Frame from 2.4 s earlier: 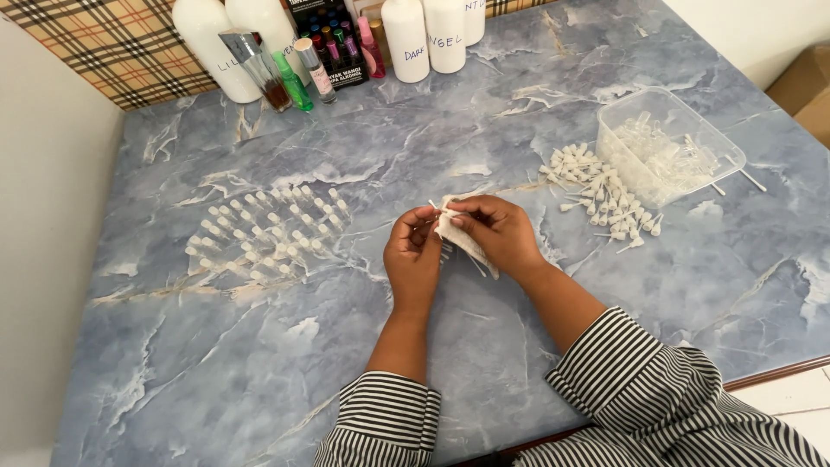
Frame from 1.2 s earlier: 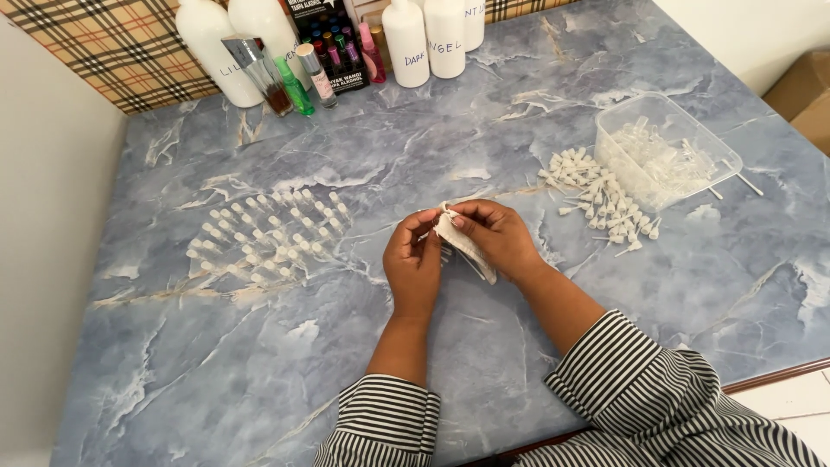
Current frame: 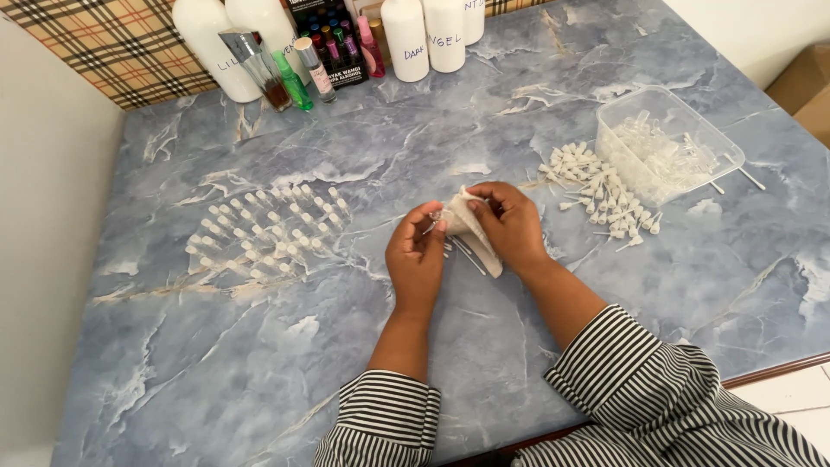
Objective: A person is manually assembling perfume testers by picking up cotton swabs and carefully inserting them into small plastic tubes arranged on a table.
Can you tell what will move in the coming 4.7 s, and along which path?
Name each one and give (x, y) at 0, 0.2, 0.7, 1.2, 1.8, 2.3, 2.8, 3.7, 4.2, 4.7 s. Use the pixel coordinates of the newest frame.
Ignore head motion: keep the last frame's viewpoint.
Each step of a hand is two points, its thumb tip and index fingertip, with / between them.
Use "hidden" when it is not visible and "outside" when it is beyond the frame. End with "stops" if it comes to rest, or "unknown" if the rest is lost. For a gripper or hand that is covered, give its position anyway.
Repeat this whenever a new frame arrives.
cream cloth: (471, 231) (475, 225) (458, 221) (464, 231) (444, 222) (446, 223) (446, 226) (454, 240) (455, 239) (458, 246)
small clear plastic tube: (432, 226) (415, 213) (407, 214) (418, 214) hidden hidden hidden hidden hidden hidden
left hand: (441, 223)/(433, 204) (424, 219)/(413, 204) (416, 218)/(403, 202) (423, 219)/(410, 204) (454, 228)/(441, 209) (448, 226)/(438, 211) (450, 226)/(438, 211) (452, 227)/(441, 213) (443, 220)/(438, 217) (453, 224)/(444, 212)
right hand: (471, 202)/(469, 191) (491, 196)/(489, 178) (463, 222)/(462, 209) (469, 219)/(465, 209) (449, 228)/(453, 221) (449, 220)/(455, 215) (446, 226)/(457, 222) (452, 218)/(453, 211) (454, 215)/(452, 204) (457, 208)/(451, 202)

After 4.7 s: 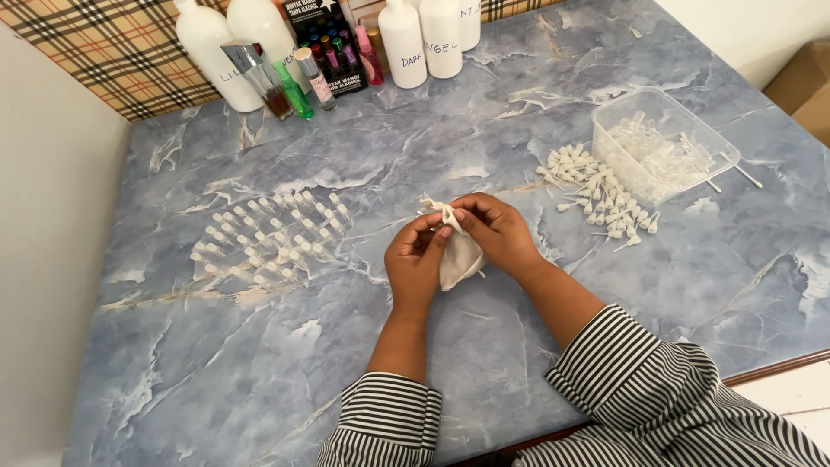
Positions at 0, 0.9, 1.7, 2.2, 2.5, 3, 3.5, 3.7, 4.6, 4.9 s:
cream cloth: (456, 249) (455, 247) (455, 250) (454, 250) (459, 252) (453, 254) (453, 252) (457, 258) (489, 228) (481, 240)
small clear plastic tube: hidden hidden hidden hidden (437, 230) hidden hidden hidden (416, 221) (420, 220)
left hand: (452, 227)/(442, 215) (439, 224)/(434, 216) (444, 223)/(438, 212) (437, 224)/(430, 210) (450, 227)/(446, 215) (439, 223)/(432, 212) (440, 222)/(436, 211) (438, 223)/(436, 210) (417, 222)/(419, 208) (425, 223)/(421, 203)
right hand: (455, 211)/(449, 205) (457, 208)/(455, 200) (453, 217)/(448, 205) (446, 224)/(446, 211) (462, 206)/(456, 205) (450, 223)/(448, 209) (447, 223)/(445, 212) (450, 216)/(447, 207) (497, 182)/(495, 176) (474, 217)/(470, 206)

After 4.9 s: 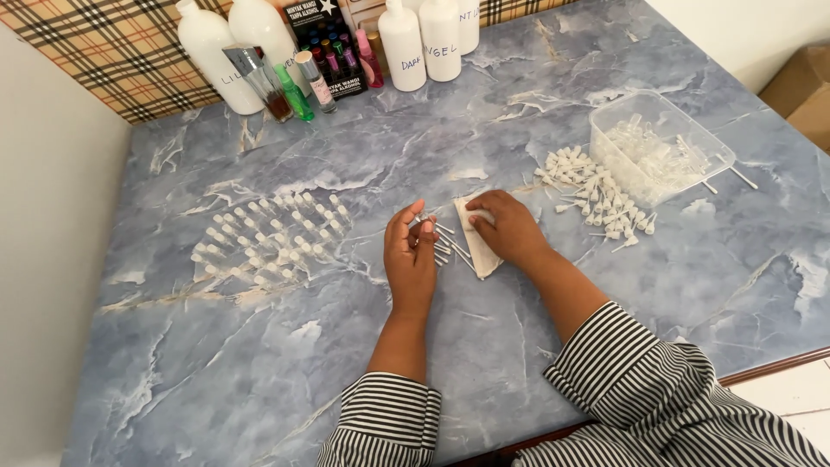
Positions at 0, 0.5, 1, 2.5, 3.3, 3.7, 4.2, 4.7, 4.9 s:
small clear plastic tube: (419, 221) (430, 224) (432, 224) (436, 237) (429, 231) (435, 226) stops
left hand: (424, 224)/(420, 204) (440, 230)/(426, 206) (444, 231)/(430, 209) (448, 240)/(443, 221) (436, 235)/(432, 214) (439, 235)/(437, 216) (445, 239)/(448, 218) (467, 242)/(466, 233) (455, 232)/(457, 226)
right hand: (472, 219)/(468, 207) (542, 177)/(542, 167) (566, 187)/(565, 178) (517, 188)/(514, 177) (458, 244)/(467, 249) (458, 223)/(459, 224) (455, 233)/(456, 217) (455, 221)/(462, 183) (451, 227)/(460, 183)

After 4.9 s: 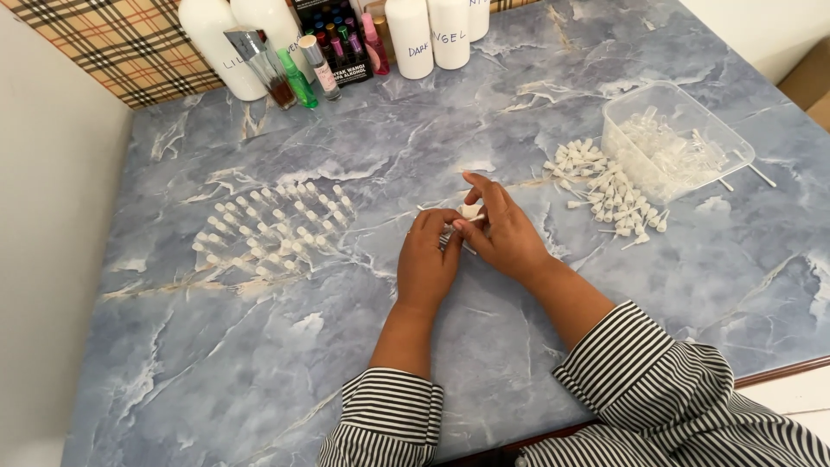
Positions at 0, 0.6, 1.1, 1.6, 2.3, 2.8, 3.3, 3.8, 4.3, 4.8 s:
small clear plastic tube: (446, 223) (446, 222) (443, 221) (440, 221) (406, 215) (409, 213) (434, 225) hidden hidden hidden
bunch of white cotton swabs: (449, 240) (449, 240) (449, 240) (449, 240) (449, 240) (437, 235) (444, 219) (446, 224) (446, 223) (457, 228)
left hand: (461, 228)/(463, 222) (455, 227)/(457, 208) (450, 227)/(448, 206) (447, 229)/(446, 207) (416, 217)/(406, 202) (419, 215)/(409, 201) (442, 232)/(437, 218) (437, 242)/(434, 223) (432, 244)/(423, 209) (418, 224)/(402, 198)
right hand: (457, 222)/(467, 177) (463, 213)/(458, 195) (463, 216)/(462, 186) (463, 218)/(465, 189) (455, 233)/(454, 235) (432, 267)/(437, 260) (455, 245)/(451, 232) (457, 243)/(452, 227) (455, 228)/(452, 218) (539, 171)/(537, 164)

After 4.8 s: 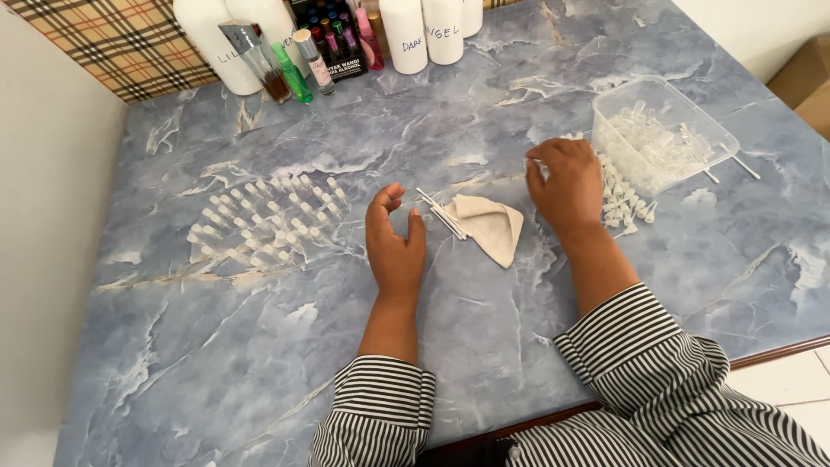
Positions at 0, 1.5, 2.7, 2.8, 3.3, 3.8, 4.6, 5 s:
white spray nozzle with thin stem: hidden (478, 199) (400, 202) (399, 202) (403, 201) (430, 206) stops
white cotton swab: hidden hidden hidden hidden (442, 196) (454, 200) stops
left hand: (412, 215)/(396, 189) (470, 225)/(467, 200) (404, 209)/(388, 193) (402, 208)/(386, 194) (406, 207)/(396, 190) (433, 208)/(433, 190) (445, 212)/(443, 194) (444, 212)/(441, 193)
right hand: (532, 164)/(530, 157) (488, 191)/(486, 184) (461, 229)/(460, 218) (462, 227)/(460, 217) (467, 207)/(458, 198) (487, 189)/(474, 189) (473, 199)/(466, 192) (468, 198)/(464, 193)

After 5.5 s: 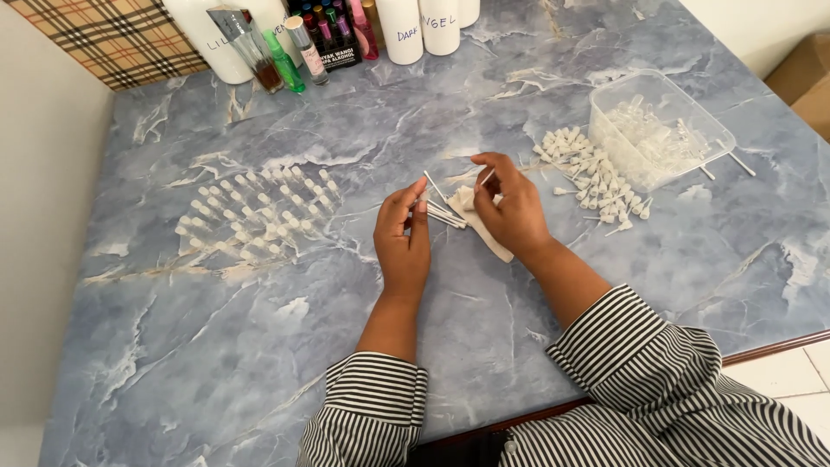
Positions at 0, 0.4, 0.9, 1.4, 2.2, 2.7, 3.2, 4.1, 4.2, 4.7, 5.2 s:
cream cloth: (480, 224) (480, 224) (481, 224) (480, 212) (464, 228) (463, 230) (464, 229) (482, 248) stops
left hand: (420, 201)/(422, 181) (420, 203)/(424, 187) (417, 203)/(425, 186) (432, 205)/(429, 197) (446, 208)/(438, 194) (450, 208)/(441, 196) (451, 209)/(441, 201) (436, 205)/(431, 192) (442, 208)/(436, 192) (427, 204)/(416, 177) (437, 223)/(426, 205)
right hand: (481, 190)/(475, 163) (457, 221)/(444, 185) (482, 203)/(485, 190) (484, 190)/(492, 188) (461, 208)/(463, 196) (461, 210)/(463, 194) (460, 209)/(462, 195) (453, 210)/(448, 186) (447, 215)/(441, 191) (450, 210)/(444, 193) (457, 204)/(451, 189)

